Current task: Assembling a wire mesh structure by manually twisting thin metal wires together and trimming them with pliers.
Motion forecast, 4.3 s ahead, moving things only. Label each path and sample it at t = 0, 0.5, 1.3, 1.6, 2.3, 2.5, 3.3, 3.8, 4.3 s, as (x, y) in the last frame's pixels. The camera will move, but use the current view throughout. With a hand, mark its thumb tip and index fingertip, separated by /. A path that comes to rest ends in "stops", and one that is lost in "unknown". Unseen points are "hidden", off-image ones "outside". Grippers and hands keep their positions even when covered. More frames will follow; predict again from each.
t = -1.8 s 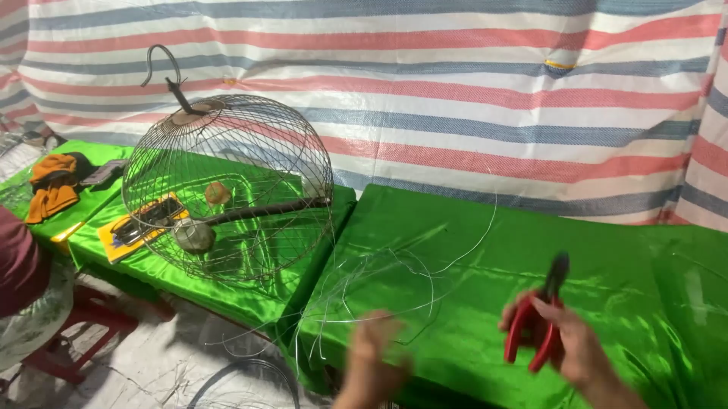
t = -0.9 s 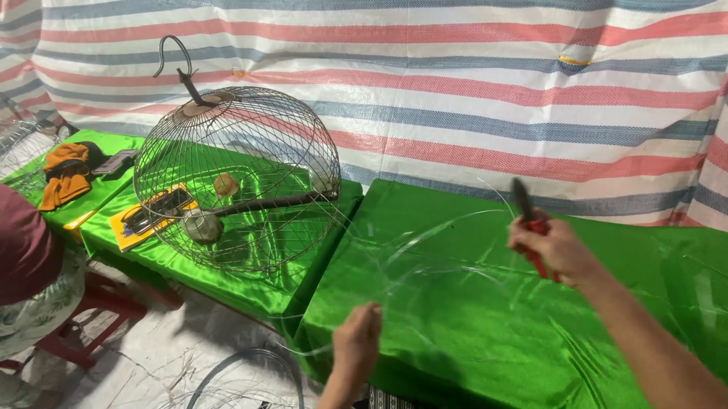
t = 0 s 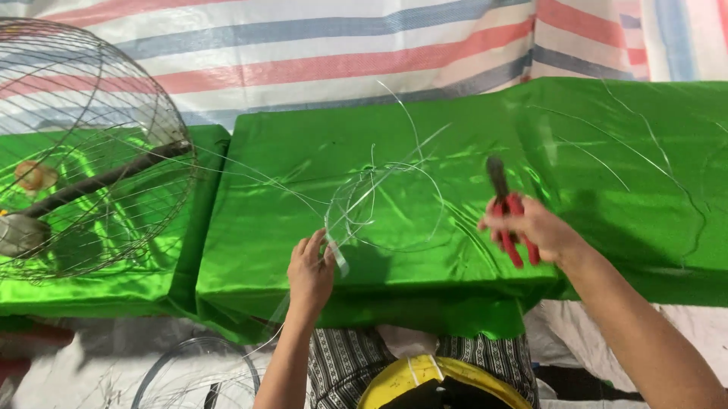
red-handled cutting pliers: (507, 209) (444, 319) (448, 314) (452, 318) (450, 313) (450, 309) (488, 332) (494, 318) (491, 319)
twisted thin wire frame: (375, 199) (382, 200) (376, 201) (375, 193) (372, 189) (368, 187) (375, 182) (366, 181) (363, 182)
left hand: (328, 249)/(325, 232) (335, 243)/(337, 236) (336, 240)/(337, 236) (334, 240)/(336, 235) (339, 237)/(341, 234) (335, 235)/(338, 235) (325, 234)/(333, 247) stops
right hand: (481, 220)/(487, 213) (461, 329)/(440, 309) (455, 327)/(445, 313) (458, 326)/(447, 312) (459, 328)/(458, 310) (458, 326)/(465, 320) (495, 350)/(483, 340) (488, 339)/(478, 314) (486, 339)/(476, 321)

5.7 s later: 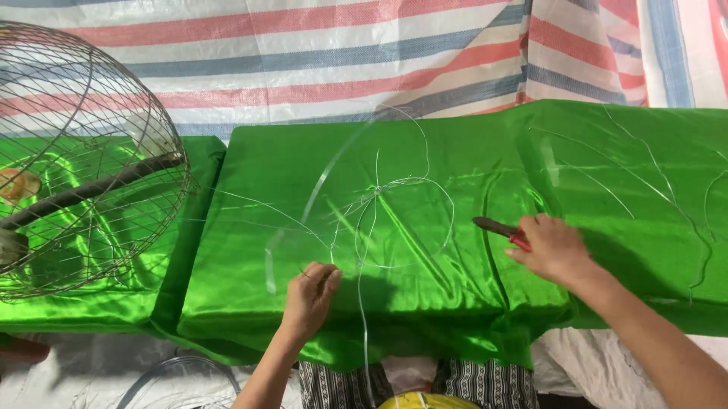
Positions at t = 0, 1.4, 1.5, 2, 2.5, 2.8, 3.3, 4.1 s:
red-handled cutting pliers: (514, 236) (493, 260) stops
twisted thin wire frame: (378, 207) (370, 210) (370, 209) (380, 218) (366, 245) (365, 233) (387, 220) (396, 215)
left hand: (337, 274)/(339, 278) (290, 233)/(292, 231) (289, 234)/(304, 237) (291, 229)/(308, 210) (286, 237)/(292, 216) (256, 250)/(269, 238) (317, 261)/(309, 228) (324, 257)/(323, 243)
right hand: (508, 253)/(526, 243) (431, 179)/(425, 180) (429, 181)/(422, 181) (406, 199)/(391, 180) (348, 240)/(352, 244) (347, 202)/(363, 213) (369, 179)/(369, 190) (407, 150)/(410, 166)

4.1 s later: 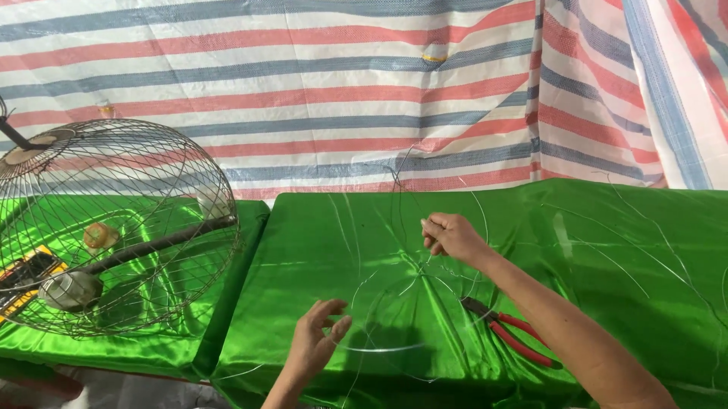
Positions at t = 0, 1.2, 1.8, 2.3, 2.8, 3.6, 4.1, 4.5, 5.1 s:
left hand: (348, 318)/(348, 305) (334, 372)/(343, 362) (402, 382)/(395, 353) (396, 316)/(402, 299) (420, 299)/(428, 296) (409, 297)/(414, 297) (403, 289)/(404, 309) (400, 279)/(399, 301) (396, 273)/(404, 284)
right hand: (425, 224)/(428, 239) (415, 231)/(441, 241) (413, 223)/(443, 242) (410, 231)/(431, 263) (414, 237)/(421, 266) outside (414, 393)/(446, 397) (429, 382)/(450, 396) (467, 278)/(454, 283)

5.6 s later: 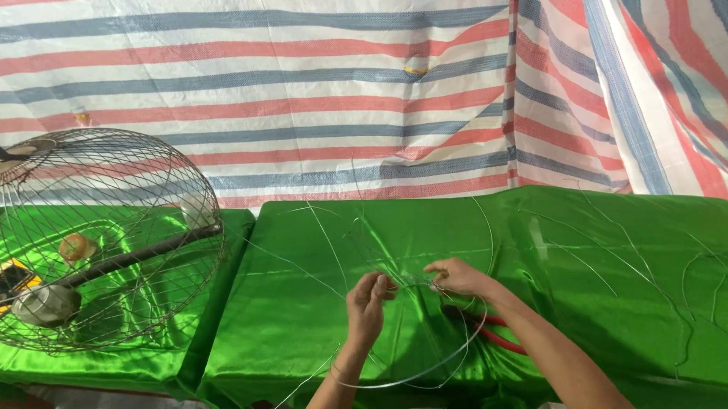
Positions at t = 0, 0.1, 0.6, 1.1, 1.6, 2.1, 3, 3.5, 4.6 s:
twisted thin wire frame: (412, 289) (412, 289) (412, 290) (415, 293) (421, 294) (414, 287) (391, 268) stops
left hand: (383, 280)/(392, 284) (383, 280)/(393, 284) (389, 280)/(398, 286) (396, 292)/(402, 298) (403, 284)/(407, 291) (394, 276)/(398, 277) (378, 262)/(384, 264) (362, 273)/(368, 277) (380, 277)/(386, 279)
right hand: (435, 286)/(424, 272) (433, 291)/(422, 270) (425, 287)/(422, 279) (422, 292)/(426, 297) (427, 297)/(432, 299) (421, 292)/(422, 291) (396, 281)/(402, 280) (402, 267)/(402, 269) (404, 263)/(403, 267)

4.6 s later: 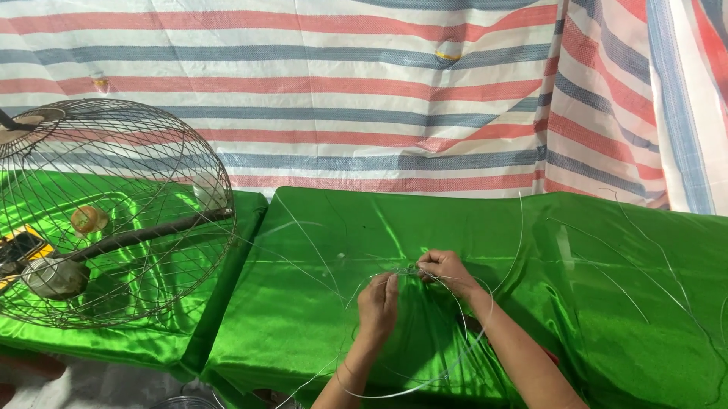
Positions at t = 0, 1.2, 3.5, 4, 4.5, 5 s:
twisted thin wire frame: (409, 273) (411, 266) (394, 265) stops
left hand: (393, 279)/(399, 280) (407, 263)/(408, 262) (381, 263)/(383, 258) (369, 262)/(376, 256) (368, 265)/(378, 266) (370, 267)/(373, 268)
right hand: (419, 265)/(417, 269) (415, 275)/(412, 268) outside/(473, 392) (422, 264)/(414, 256) (402, 253)/(398, 246) (403, 267)/(396, 253)

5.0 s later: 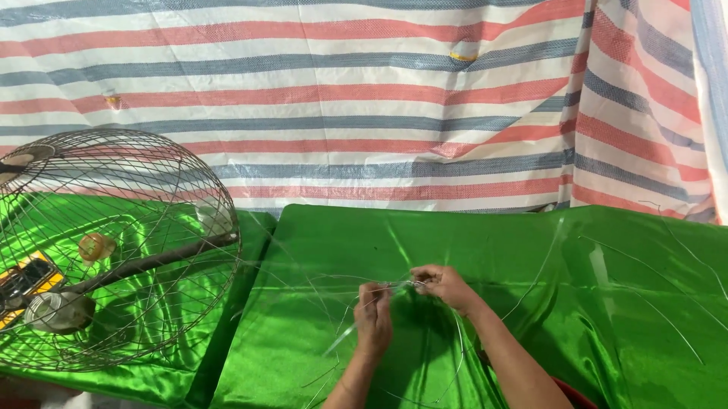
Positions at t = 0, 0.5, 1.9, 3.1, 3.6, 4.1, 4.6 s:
left hand: (383, 292)/(386, 293) (393, 299)/(397, 297) (390, 296)/(395, 293) (394, 300)/(400, 299) (388, 296)/(392, 286) (386, 296)/(393, 297) (382, 295)/(385, 295)
right hand: (418, 289)/(411, 274) (413, 291)/(411, 276) (407, 290)/(403, 280) (410, 283)/(395, 277) (412, 279)/(395, 282) (405, 298)/(396, 281) (410, 290)/(397, 283)

